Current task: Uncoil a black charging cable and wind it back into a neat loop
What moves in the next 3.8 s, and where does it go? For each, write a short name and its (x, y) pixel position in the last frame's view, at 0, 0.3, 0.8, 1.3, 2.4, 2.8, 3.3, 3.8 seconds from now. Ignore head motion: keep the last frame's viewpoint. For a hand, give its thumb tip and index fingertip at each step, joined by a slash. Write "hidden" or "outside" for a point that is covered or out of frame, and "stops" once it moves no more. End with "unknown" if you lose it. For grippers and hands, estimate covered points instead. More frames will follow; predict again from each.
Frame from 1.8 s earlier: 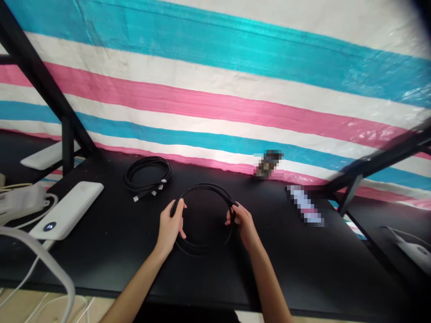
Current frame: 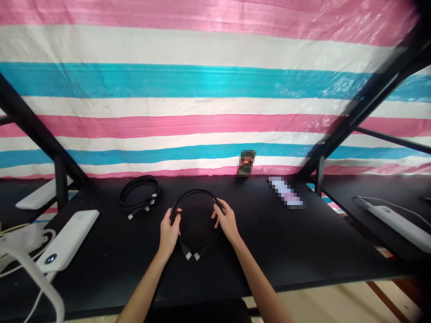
black charging cable: (197, 220) (196, 224) (196, 229) (196, 225) (193, 221) (193, 220) (197, 226) (200, 229)
left hand: (181, 213)/(181, 212) (180, 214)/(181, 216) (180, 216)/(175, 234) (179, 213)/(178, 223) (176, 210)/(176, 220) (177, 210)/(176, 219) (178, 214)/(179, 227) (172, 213)/(176, 221)

